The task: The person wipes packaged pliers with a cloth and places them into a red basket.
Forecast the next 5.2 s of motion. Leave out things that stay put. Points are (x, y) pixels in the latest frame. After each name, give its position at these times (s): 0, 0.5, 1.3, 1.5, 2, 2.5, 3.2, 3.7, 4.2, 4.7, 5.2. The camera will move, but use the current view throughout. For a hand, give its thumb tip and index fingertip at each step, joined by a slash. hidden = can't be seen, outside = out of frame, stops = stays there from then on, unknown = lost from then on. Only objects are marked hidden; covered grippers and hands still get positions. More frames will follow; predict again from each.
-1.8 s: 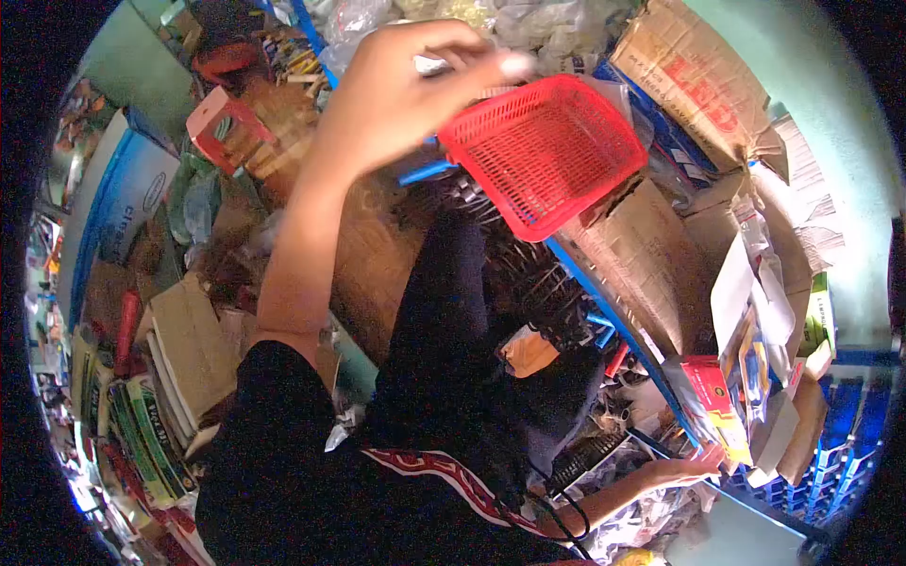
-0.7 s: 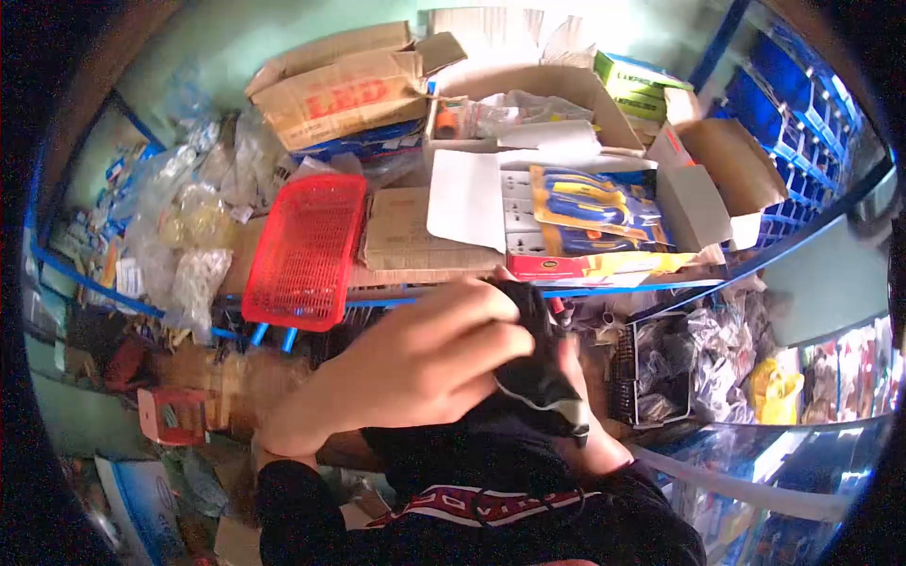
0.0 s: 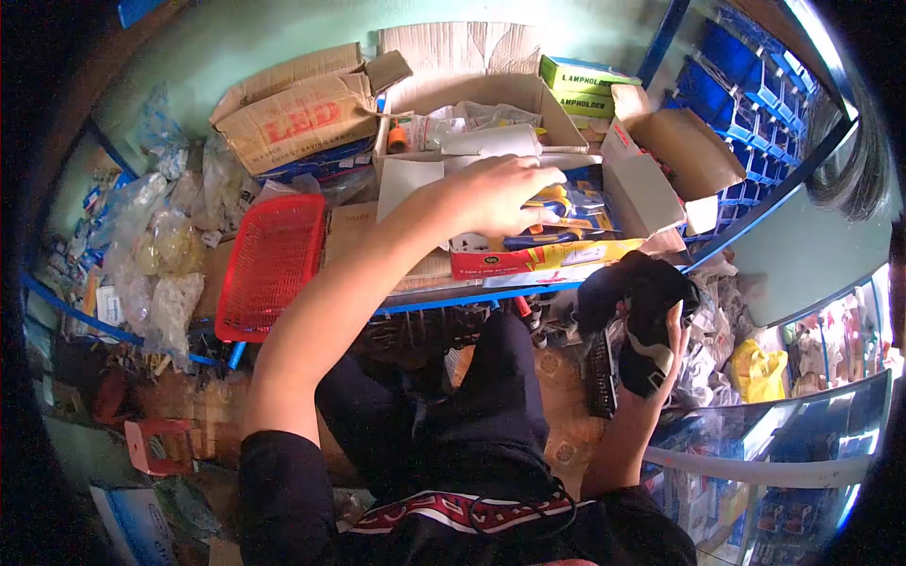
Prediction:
black cloth: (637, 311) (612, 276) (609, 268) (607, 267) (594, 231) (374, 135) (563, 148) (364, 304) (441, 256) (386, 347) (408, 322)
packaged blue and yellow pliers: (563, 202) (551, 197) (505, 186) (463, 137) (336, 166) (363, 182) (322, 234) (306, 266) (327, 275) (361, 288) (344, 280)
left hand: (546, 222)/(553, 183) (552, 229)/(555, 177) (511, 209)/(501, 154) (462, 142)/(475, 134) (265, 130)/(352, 108) (282, 159)/(351, 128) (254, 219)/(335, 179) (245, 288)/(304, 231) (263, 271)/(308, 220) (308, 262)/(342, 226) (291, 271)/(317, 258)
right hand: (662, 307)/(664, 286) (626, 261)/(635, 245) (614, 251)/(627, 235) (611, 252)/(626, 236) (608, 213)/(639, 183) (341, 197)/(305, 143) (567, 113)/(590, 76) (318, 349)/(287, 301) (359, 306)/(365, 239) (371, 396)/(324, 369) (357, 352)/(365, 299)

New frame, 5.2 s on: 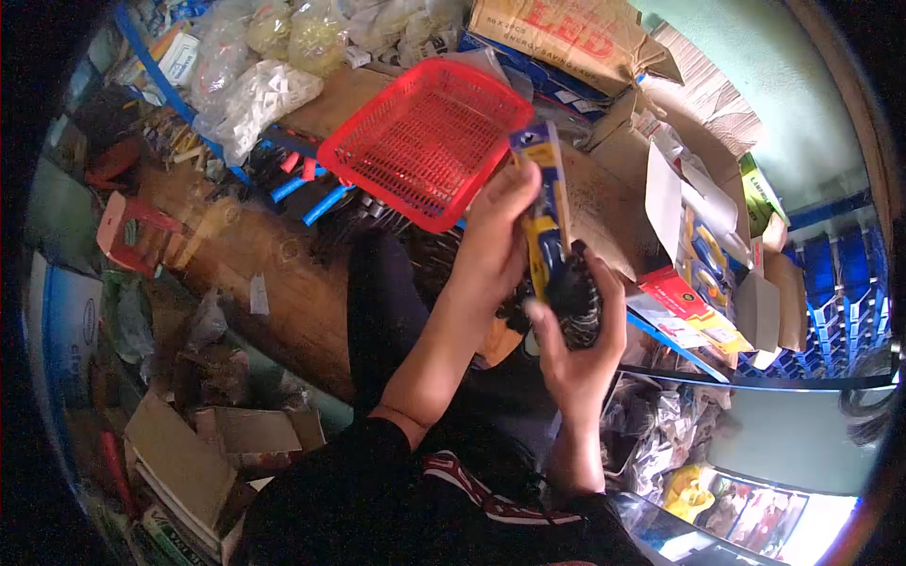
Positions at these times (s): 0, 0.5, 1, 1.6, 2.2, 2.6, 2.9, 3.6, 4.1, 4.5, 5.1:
black cloth: (571, 294) (601, 276) (597, 162) (577, 298) (538, 295) (577, 283) (559, 278) (709, 266) (687, 209) (642, 180) (649, 202)
packaged blue and yellow pliers: (544, 212) (554, 200) (547, 208) (528, 180) (525, 177) (543, 183) (544, 184) (579, 207) (586, 236) (575, 240) (574, 242)
left hand: (516, 163)/(542, 171) (506, 161)/(585, 171) (498, 192)/(562, 173) (467, 157)/(546, 148) (468, 156)/(548, 145) (488, 160)/(563, 153) (492, 165)/(564, 158) (487, 183)/(597, 181) (543, 224)/(577, 234) (544, 227)/(575, 235) (551, 232)/(581, 246)
right hand: (539, 301)/(588, 258) (603, 267)/(613, 246) (590, 168)/(616, 118) (568, 306)/(586, 269) (536, 320)/(533, 273) (568, 290)/(575, 248) (557, 298)/(557, 248) (697, 269)/(722, 237) (676, 213)/(682, 176) (662, 202)/(633, 154) (654, 197)/(651, 160)

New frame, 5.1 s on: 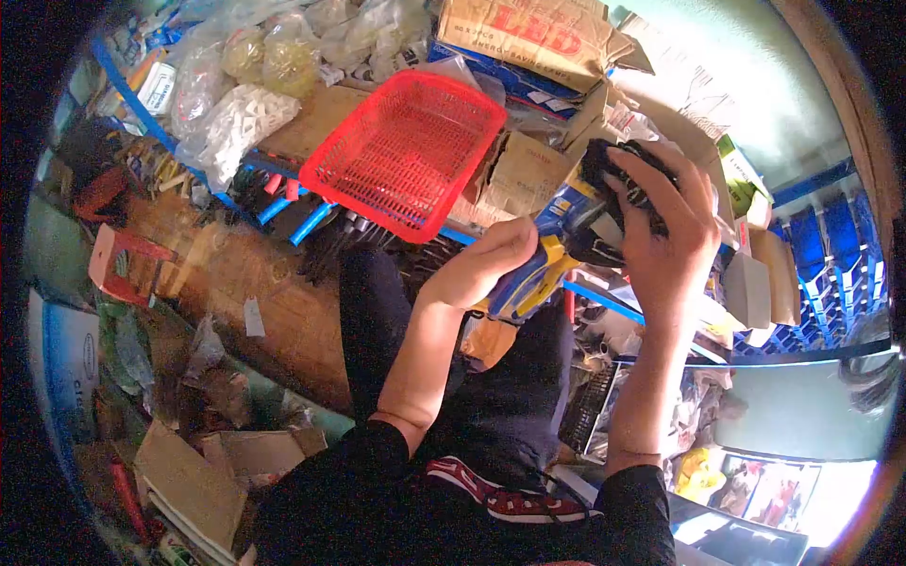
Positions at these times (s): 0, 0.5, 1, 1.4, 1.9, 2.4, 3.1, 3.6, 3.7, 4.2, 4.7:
black cloth: (623, 195) (648, 209) (599, 226) (588, 247) (515, 316) (528, 313) (542, 311) (561, 165) (551, 172) (523, 240) (518, 311)
packaged blue and yellow pliers: (553, 241) (553, 223) (542, 208) (525, 198) (492, 186) (482, 189) (499, 193) (518, 217) (514, 218) (514, 201) (503, 208)
left hand: (530, 233)/(562, 244) (500, 205)/(562, 212) (489, 183)/(545, 175) (464, 170)/(540, 165) (433, 169)/(519, 153) (421, 179)/(495, 147) (444, 169)/(518, 155) (483, 186)/(543, 187) (483, 181)/(539, 177) (474, 176)/(533, 170) (455, 173)/(539, 183)
right hand: (628, 190)/(621, 154) (656, 195)/(658, 162) (606, 254)/(588, 207) (576, 287)/(567, 244) (528, 350)/(509, 316) (534, 324)/(537, 285) (561, 323)/(550, 272) (581, 169)/(550, 117) (560, 188)/(537, 150) (520, 281)/(508, 242) (521, 334)/(493, 301)

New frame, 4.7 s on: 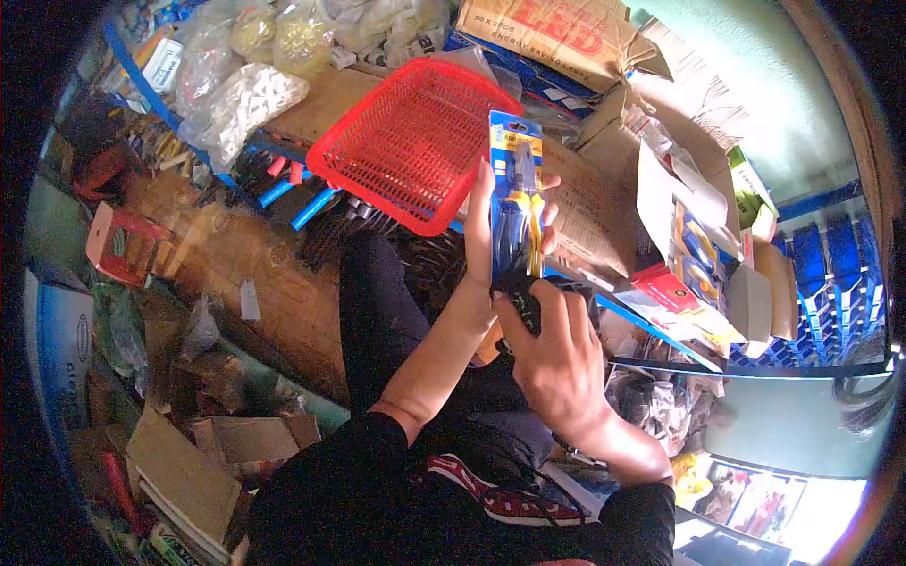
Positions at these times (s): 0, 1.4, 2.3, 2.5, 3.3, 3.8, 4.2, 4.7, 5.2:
black cloth: (527, 311) (525, 346) (592, 251) (608, 234) (576, 342) (592, 348) (595, 350) (615, 369) (636, 388)
packaged blue and yellow pliers: (517, 205) (523, 209) (555, 238) (553, 238) (438, 98) (413, 148) (441, 163) (465, 164) (465, 164)
packaged blue and yellow pliers: (697, 241) (697, 241) (697, 241) (697, 241) (697, 241) (697, 241) (697, 241) (697, 241) (707, 258)
left hand: (470, 166)/(554, 182) (469, 158)/(556, 154) (512, 197)/(580, 195) (509, 201)/(567, 196) (397, 38)/(452, 55) (425, 115)/(423, 125) (449, 138)/(447, 136) (720, 255)/(724, 236) (691, 262)/(692, 229)
right hand: (529, 334)/(502, 299) (539, 365)/(517, 326) (613, 270)/(604, 206) (622, 242)/(620, 184) (564, 333)/(576, 313) (594, 340)/(605, 323) (602, 339)/(615, 323) (612, 358)/(630, 342) (632, 377)/(651, 364)

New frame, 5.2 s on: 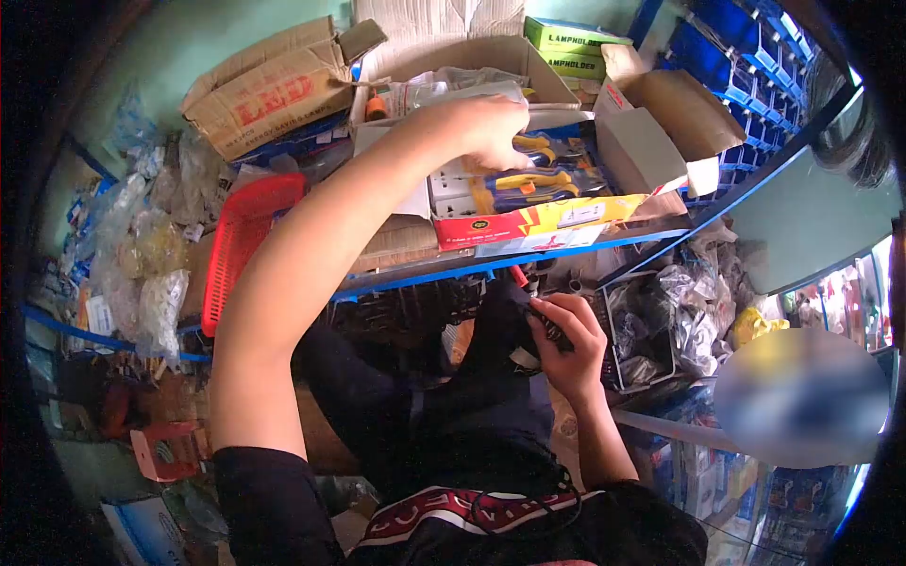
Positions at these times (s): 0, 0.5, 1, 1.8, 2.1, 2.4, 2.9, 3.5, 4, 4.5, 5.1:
black cloth: (541, 333) (548, 322) (492, 323) (305, 218) (332, 309) (304, 243) (267, 211) (276, 223) (285, 287) (256, 181) (261, 312)
packaged blue and yellow pliers: (541, 147) (508, 96) (292, 164) (343, 207) (315, 196) (302, 202) (309, 203) (281, 225) (296, 223) (312, 243) (277, 234)
left hand: (522, 167)/(509, 134) (475, 113)/(468, 75) (246, 237)/(279, 187) (318, 259)/(347, 232) (254, 245)/(329, 202) (260, 247)/(306, 201) (274, 237)/(314, 204) (245, 258)/(277, 212) (263, 264)/(289, 222) (280, 268)/(325, 237) (258, 244)/(279, 217)
right hand: (533, 323)/(535, 301) (536, 314)/(539, 292) (490, 316)/(487, 287) (339, 263)/(283, 224) (364, 367)/(306, 342) (332, 242)/(282, 211) (292, 243)/(255, 216) (295, 217)/(255, 186) (332, 324)/(276, 311) (297, 186)/(240, 169) (313, 334)/(251, 320)

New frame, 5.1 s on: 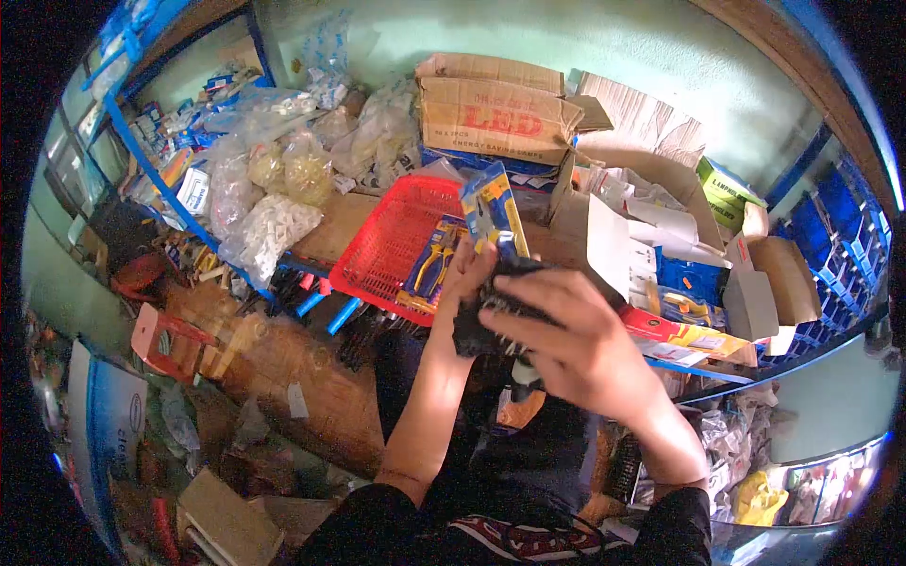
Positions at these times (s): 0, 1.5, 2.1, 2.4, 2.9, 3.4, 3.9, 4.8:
black cloth: (498, 311) (486, 301) (483, 223) (481, 254) (496, 232) (549, 203) (521, 265) (494, 327)
packaged blue and yellow pliers: (498, 248) (476, 269) (481, 283) (485, 271) (498, 287) (475, 273) (464, 263) (452, 254)
left hand: (483, 246)/(502, 233) (435, 248)/(487, 228) (446, 256)/(484, 234) (444, 257)/(486, 237) (457, 252)/(498, 235) (428, 246)/(487, 233) (412, 222)/(472, 192) (397, 227)/(462, 197)
right hand: (533, 352)/(494, 315) (508, 326)/(488, 279) (491, 254)/(477, 214) (493, 291)/(477, 254) (522, 246)/(497, 212) (555, 212)/(539, 168) (534, 288)/(509, 256) (511, 354)/(488, 320)

